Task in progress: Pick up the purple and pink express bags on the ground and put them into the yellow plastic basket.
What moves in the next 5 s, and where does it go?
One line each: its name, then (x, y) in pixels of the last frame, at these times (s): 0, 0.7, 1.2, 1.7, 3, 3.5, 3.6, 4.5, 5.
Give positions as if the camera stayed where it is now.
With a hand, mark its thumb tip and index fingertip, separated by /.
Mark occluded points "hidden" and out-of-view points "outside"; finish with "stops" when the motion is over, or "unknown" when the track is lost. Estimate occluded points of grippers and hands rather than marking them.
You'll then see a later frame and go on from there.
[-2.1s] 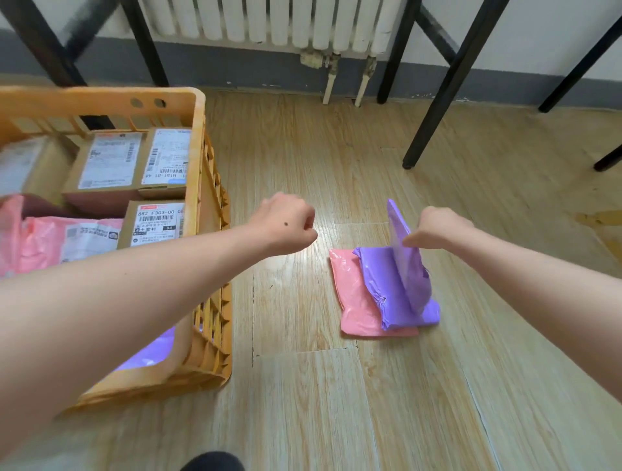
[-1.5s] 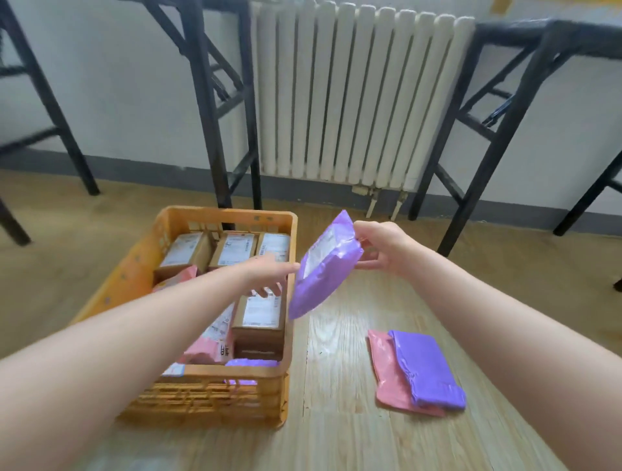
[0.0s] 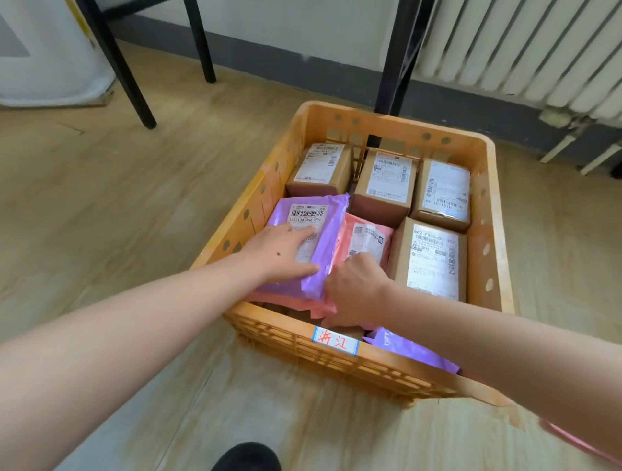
purple express bag with white label: (303, 245) (304, 247) (311, 249) (304, 252) (323, 252) (337, 245) (333, 249) (331, 251) (350, 255)
puffy pink express bag with handwritten sticker: (360, 253) (373, 234) (409, 215) (420, 228) (445, 200) stops
thin pink express bag: (284, 301) (284, 301) (284, 301) (282, 304) (299, 271) (298, 248) (299, 234) (304, 205) (333, 200)
purple express bag with red-marked label: hidden (389, 293) (389, 293) (389, 293) (389, 293) (389, 293) (389, 293) (389, 293) (308, 227)
left hand: (319, 265)/(313, 223) (315, 251)/(316, 230) (310, 255)/(303, 210) (326, 266)/(264, 222) (316, 230)/(306, 222) (316, 227)/(303, 230) (313, 232)/(305, 229) (299, 219)/(293, 223) (298, 235)/(286, 233)
right hand: (315, 321)/(344, 295) (363, 186)/(361, 182) (407, 232)/(389, 219) (397, 272)/(378, 266) (327, 249)/(333, 244) (344, 236)/(350, 233) (342, 238)/(347, 232) (343, 210)/(356, 201) (364, 203)/(369, 199)

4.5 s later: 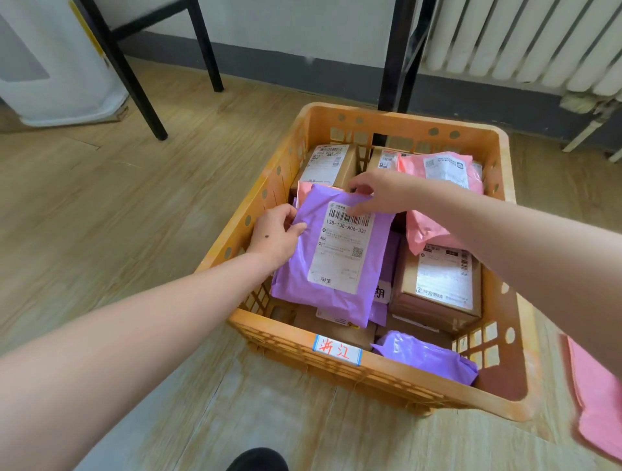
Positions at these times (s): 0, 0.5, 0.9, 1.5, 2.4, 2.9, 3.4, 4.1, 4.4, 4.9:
purple express bag with white label: (336, 254) (356, 258) (355, 261) (379, 142) (377, 175) (355, 189) (341, 274) (349, 274) (349, 271) (358, 269)
thin pink express bag: (306, 209) (335, 203) (333, 202) (336, 111) (337, 141) (312, 163) (296, 259) (332, 221) (316, 249) (320, 258)
purple express bag with red-marked label: (384, 286) (306, 232) (308, 230) (356, 270) (327, 262) (319, 269) (295, 217) (301, 225) (301, 225) (302, 231)
left hand: (302, 223)/(296, 228) (303, 240)/(291, 238) (286, 231)/(287, 209) (329, 252)/(321, 253) (342, 280)/(353, 244) (321, 297)/(329, 266) (293, 287)/(307, 244) (339, 279)/(342, 214) (324, 285)/(326, 216) (314, 287)/(322, 238)
right hand: (346, 213)/(360, 203) (368, 204)/(373, 200) (366, 207)/(369, 201) (421, 78)/(420, 72) (410, 113)/(409, 111) (383, 130)/(388, 131) (344, 216)/(344, 214) (368, 220)/(362, 215) (317, 307)/(330, 232) (328, 315)/(336, 234)

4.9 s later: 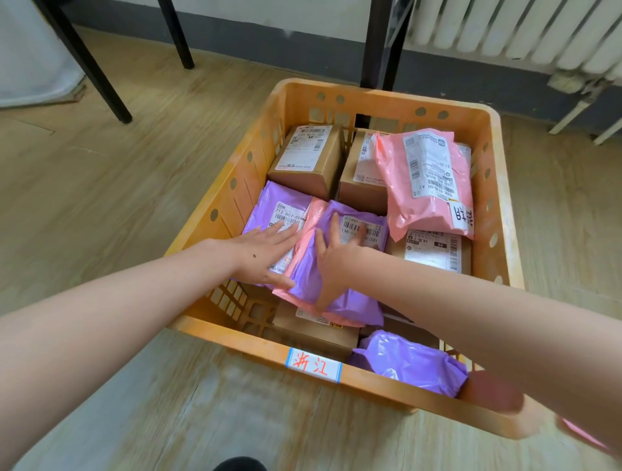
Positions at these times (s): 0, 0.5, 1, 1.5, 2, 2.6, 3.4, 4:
puffy pink express bag with handwritten sticker: (426, 183) (426, 183) (427, 176) (411, 183) (290, 228) (288, 230) (279, 218) (279, 218)
thin pink express bag: (299, 253) (314, 312) stops
purple express bag with red-marked label: (277, 225) (274, 225) (251, 281) stops
left hand: (294, 285)/(302, 230) (301, 280)/(304, 233) (389, 191)/(384, 201) (366, 193)/(377, 196) (251, 208)/(257, 188) (301, 247)/(306, 223) outside (610, 355)/(594, 340)
right hand: (310, 314)/(317, 225) (337, 221)/(338, 171) (389, 199)/(405, 156) (424, 177)/(421, 146) (312, 237)/(318, 206) (340, 243)/(340, 201) (621, 279)/outside (598, 373)/outside

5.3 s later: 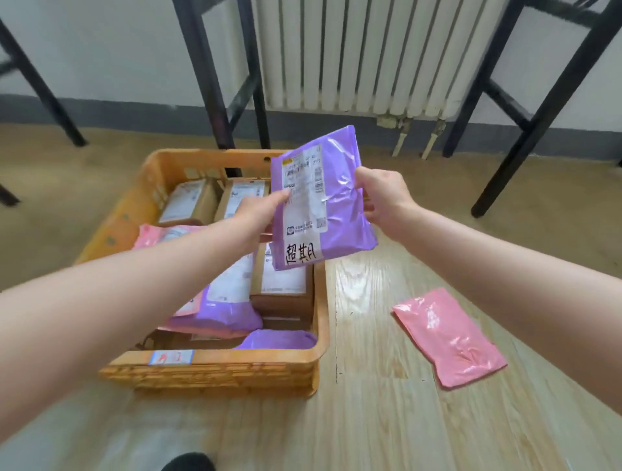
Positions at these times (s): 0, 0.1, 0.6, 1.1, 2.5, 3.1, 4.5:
purple express bag with handwritten sticker: (321, 199) (279, 202) (208, 266) (206, 275) (216, 279) stops
flat pink express bag: (449, 337) (449, 337) (449, 337) (449, 337) (449, 337) (444, 329) (278, 176)
left hand: (291, 192)/(290, 207) (258, 191)/(257, 200) (188, 250)/(167, 246) (185, 280)/(187, 244) (422, 294)/(421, 298) (403, 304)/(406, 307) (218, 209)/(215, 216)
right hand: (353, 180)/(355, 187) (316, 189)/(317, 194) (249, 255)/(250, 231) (181, 306)/(192, 251) (454, 319)/(453, 309) (447, 352)/(445, 327) (266, 177)/(275, 172)

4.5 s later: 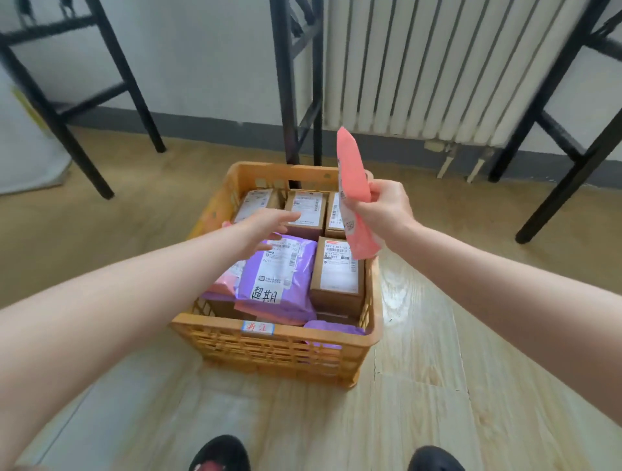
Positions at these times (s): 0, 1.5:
flat pink express bag: (355, 194) (244, 257)
left hand: (300, 216)/(292, 221) (256, 279)/(261, 243)
right hand: (343, 194)/(349, 190) (250, 267)/(264, 238)

